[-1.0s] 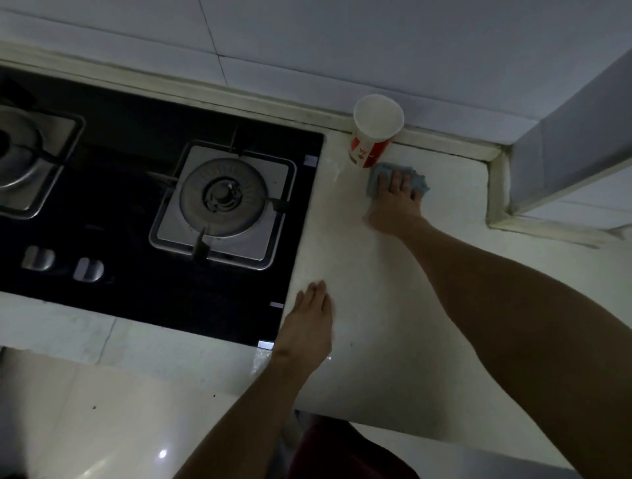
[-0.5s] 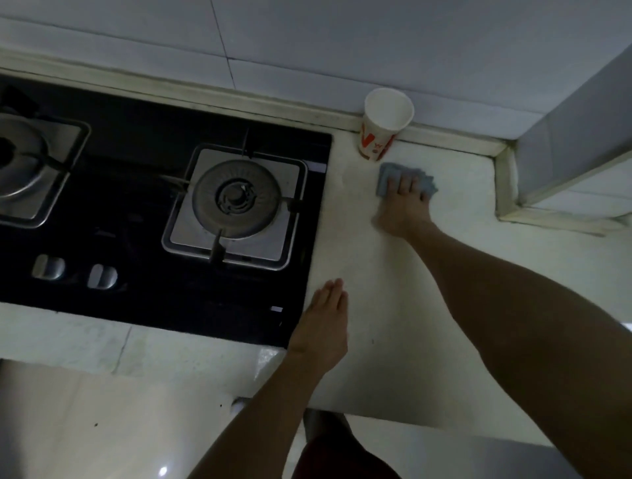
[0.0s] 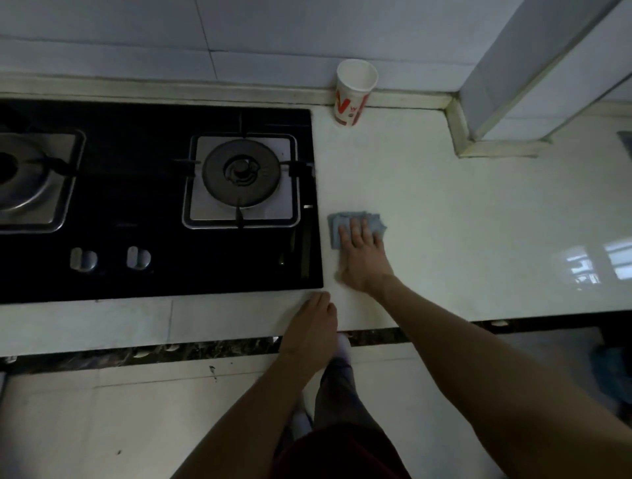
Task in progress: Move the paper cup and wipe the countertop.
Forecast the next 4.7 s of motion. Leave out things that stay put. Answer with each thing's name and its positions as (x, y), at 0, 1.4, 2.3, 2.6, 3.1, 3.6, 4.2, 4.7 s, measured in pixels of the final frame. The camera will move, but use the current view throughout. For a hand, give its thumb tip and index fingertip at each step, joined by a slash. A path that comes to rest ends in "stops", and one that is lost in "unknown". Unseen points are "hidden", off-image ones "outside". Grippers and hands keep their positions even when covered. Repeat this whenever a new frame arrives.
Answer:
blue-grey cleaning cloth: (355, 228) (345, 179) (335, 133) (343, 177) (358, 299) (432, 291) (605, 286) (542, 229)
left hand: (338, 323)/(334, 293) (325, 294)/(326, 275) (326, 297)/(328, 295) (333, 311)/(327, 294) (331, 343)/(321, 318) (383, 341)/(375, 323) (513, 329)/(503, 313) (503, 324)/(492, 289)
right hand: (339, 270)/(345, 223) (334, 209)/(333, 173) (322, 160)/(324, 130) (338, 213)/(331, 174) (357, 342)/(347, 297) (434, 331)/(423, 286) (593, 320)/(595, 280) (525, 253)/(531, 219)

